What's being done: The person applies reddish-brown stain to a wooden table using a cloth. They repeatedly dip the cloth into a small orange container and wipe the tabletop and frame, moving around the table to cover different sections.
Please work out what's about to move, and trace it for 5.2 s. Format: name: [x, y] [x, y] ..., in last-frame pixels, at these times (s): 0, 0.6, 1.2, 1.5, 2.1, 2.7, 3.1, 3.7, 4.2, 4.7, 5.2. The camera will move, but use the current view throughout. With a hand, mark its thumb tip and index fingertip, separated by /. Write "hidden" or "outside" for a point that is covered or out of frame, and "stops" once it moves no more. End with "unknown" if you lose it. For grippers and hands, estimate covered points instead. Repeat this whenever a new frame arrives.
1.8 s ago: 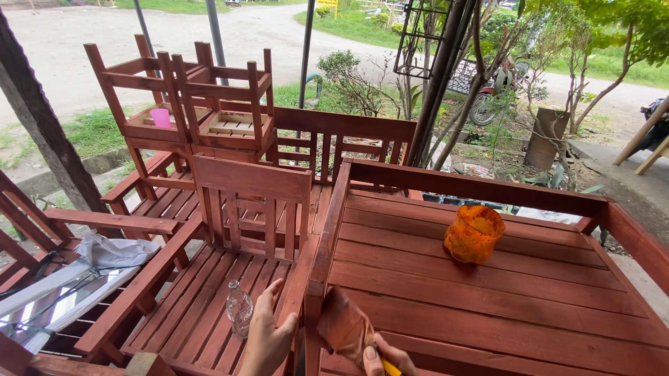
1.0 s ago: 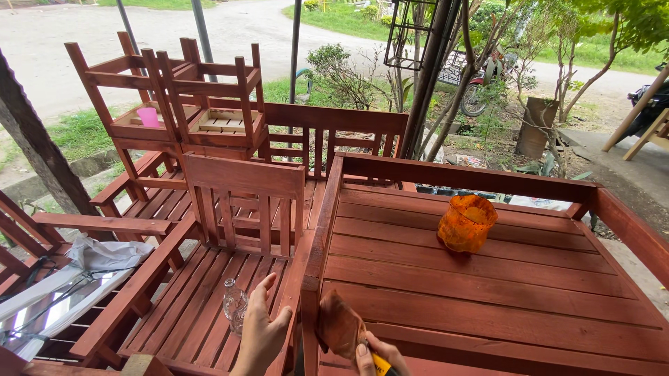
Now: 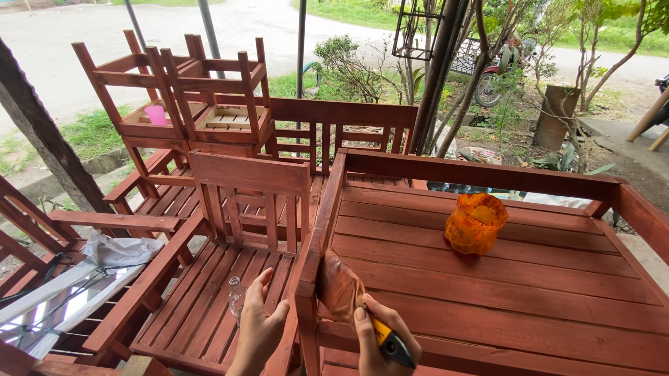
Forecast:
cloth-wrapped brush with yellow and black handle: [355, 303] [371, 303] [376, 311] [377, 310] [380, 305] [372, 232] [355, 279] [369, 250] [378, 175] [383, 211] [386, 168]
left hand: [284, 302]/[269, 270] [295, 289]/[278, 261] [296, 287]/[278, 261] [295, 287]/[277, 261] [295, 287]/[280, 261] [295, 291]/[279, 264] [298, 280]/[282, 256] [288, 265]/[276, 245] [299, 242]/[291, 224] [307, 229]/[303, 214] [304, 233]/[302, 221]
right hand: [367, 314]/[366, 303] [387, 322]/[388, 307] [398, 332]/[397, 324] [406, 328]/[401, 321] [398, 322]/[404, 308] [376, 244]/[375, 235] [370, 284]/[369, 276] [373, 252]/[370, 244] [376, 182]/[376, 173] [383, 218]/[381, 210] [388, 174]/[386, 166]

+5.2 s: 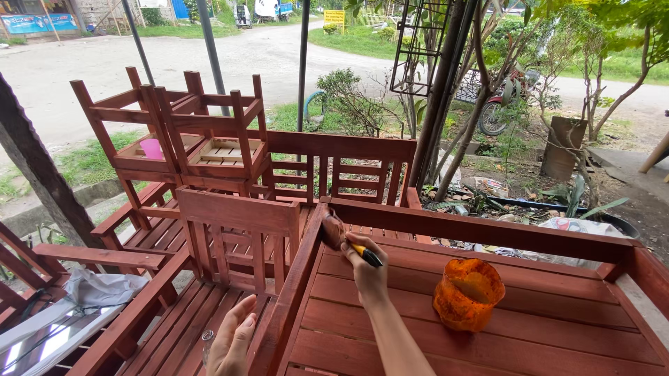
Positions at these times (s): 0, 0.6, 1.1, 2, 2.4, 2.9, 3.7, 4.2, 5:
cloth-wrapped brush with yellow and black handle: [345, 239] [347, 245] [365, 278] [346, 250] [347, 253] [347, 247] [347, 238] [333, 315] outside
left hand: [245, 319]/[249, 299] [250, 319]/[246, 298] [251, 320]/[248, 300] [254, 323]/[251, 303] [242, 326]/[240, 305] [233, 326]/[234, 306] [223, 330]/[224, 310] [232, 331]/[236, 309] [213, 356]/[226, 332]
right hand: [347, 247]/[345, 237] [345, 247]/[343, 238] [371, 285]/[368, 275] [347, 250]/[346, 242] [349, 257]/[347, 248] [347, 253]/[343, 243] [345, 245]/[345, 235] [336, 329]/[333, 315] outside

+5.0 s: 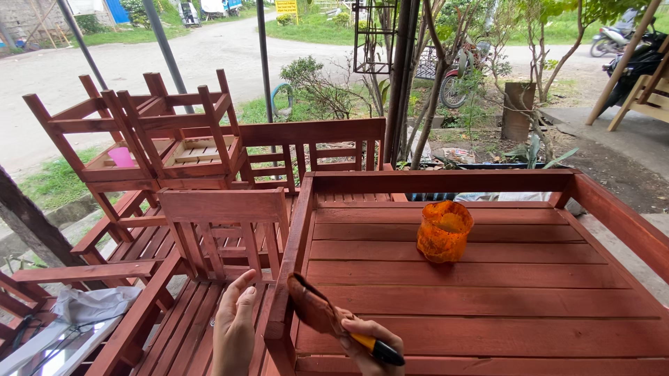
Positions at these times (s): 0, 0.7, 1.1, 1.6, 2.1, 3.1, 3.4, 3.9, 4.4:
orange plastic stain container: [444, 232] [444, 232] [444, 232] [444, 232] [444, 232] [444, 232] [444, 232] [452, 228] [454, 249]
cloth-wrapped brush with yellow and black handle: [334, 320] [336, 196] [338, 196] [336, 258] outside [537, 281] [582, 262] [598, 261] [610, 283]
left hand: [248, 288]/[254, 272] [244, 284]/[243, 270] [243, 288]/[241, 277] [254, 293]/[256, 279] [242, 305]/[252, 286] [428, 288]/[410, 257] [487, 271]/[442, 232] [518, 252]/[472, 212] [526, 285]/[486, 241]
right hand: [342, 336]/[342, 325] [335, 199]/[335, 190] [336, 205]/[336, 194] [340, 270]/[337, 257] outside [561, 292]/[553, 280] [625, 273]/[600, 264] [654, 274]/[612, 264] outside/[624, 284]

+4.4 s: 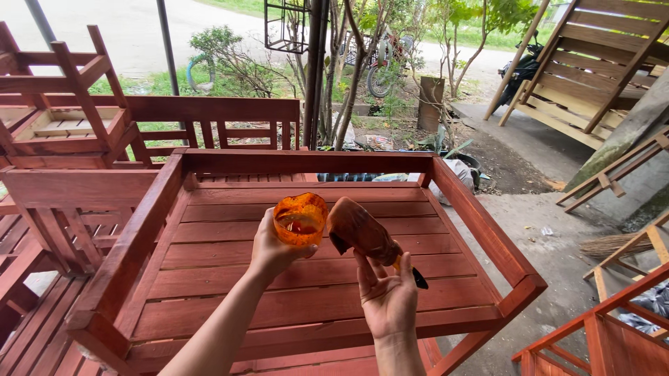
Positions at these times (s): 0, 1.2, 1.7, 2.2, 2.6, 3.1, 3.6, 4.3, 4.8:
orange plastic stain container: [300, 221] [109, 210] [15, 233] [3, 312] outside outside outside outside outside
cloth-wrapped brush with yellow and black handle: [374, 240] outside outside outside outside outside outside outside outside
left hand: [315, 246]/[291, 209] [25, 270]/outside outside outside outside outside outside outside outside
right hand: [408, 252]/[387, 241] outside outside outside outside outside outside outside outside

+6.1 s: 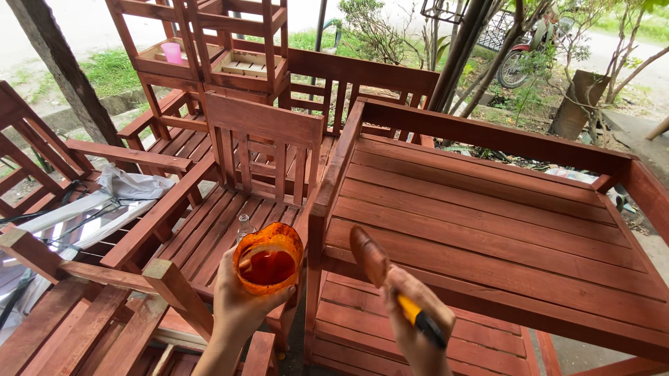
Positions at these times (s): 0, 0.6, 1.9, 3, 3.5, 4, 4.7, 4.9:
orange plastic stain container: [268, 259] [306, 289] [381, 290] [578, 357] [579, 311] [531, 283] [593, 284] [599, 287]
cloth-wrapped brush with yellow and black handle: [387, 279] [444, 280] [506, 298] outside outside outside outside outside
left hand: [292, 288]/[256, 243] [335, 319]/[292, 273] [409, 321]/[364, 272] outside/[552, 324] [607, 357]/[553, 275] [552, 325]/[509, 250] [597, 319]/[570, 250] [599, 315]/[586, 251]
right hand: [383, 288]/[390, 271] [442, 267]/[447, 257] [510, 292]/[513, 279] outside outside outside outside outside

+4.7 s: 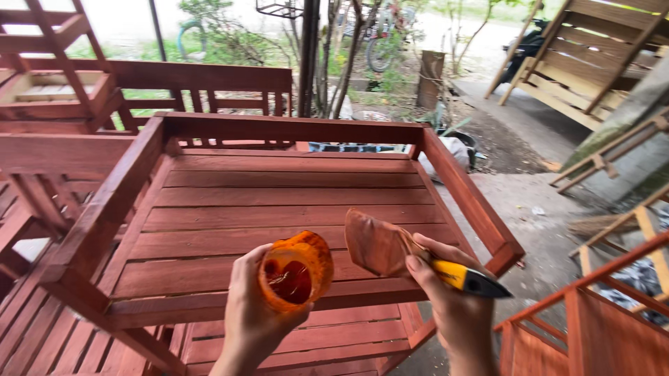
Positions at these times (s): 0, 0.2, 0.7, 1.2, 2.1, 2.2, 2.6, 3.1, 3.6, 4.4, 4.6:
orange plastic stain container: [295, 273] [305, 272] [326, 271] [286, 247] [230, 274] [223, 275] [236, 275] [275, 271] [288, 270] [250, 270] [209, 282]
cloth-wrapped brush with yellow and black handle: [410, 256] [383, 275] [365, 273] [385, 240] [315, 282] [328, 276] [423, 270] [430, 269] [455, 260] [357, 272] [298, 275]
left hand: [304, 304]/[268, 247] [314, 297]/[282, 243] [333, 285]/[305, 240] [294, 274]/[257, 231] [256, 298]/[196, 262] [250, 299]/[189, 265] [261, 299]/[203, 261] [295, 299]/[245, 253] [307, 299]/[260, 254] [271, 297]/[217, 256] [235, 309]/[172, 273]
right hand: [411, 263]/[416, 242] [389, 281]/[389, 257] [354, 278]/[348, 258] [392, 238]/[390, 230] [316, 286]/[318, 271] [328, 278]/[331, 264] [418, 267]/[422, 253] [420, 265]/[423, 253] [445, 261]/[448, 250] [352, 280]/[351, 267] [290, 279]/[293, 266]

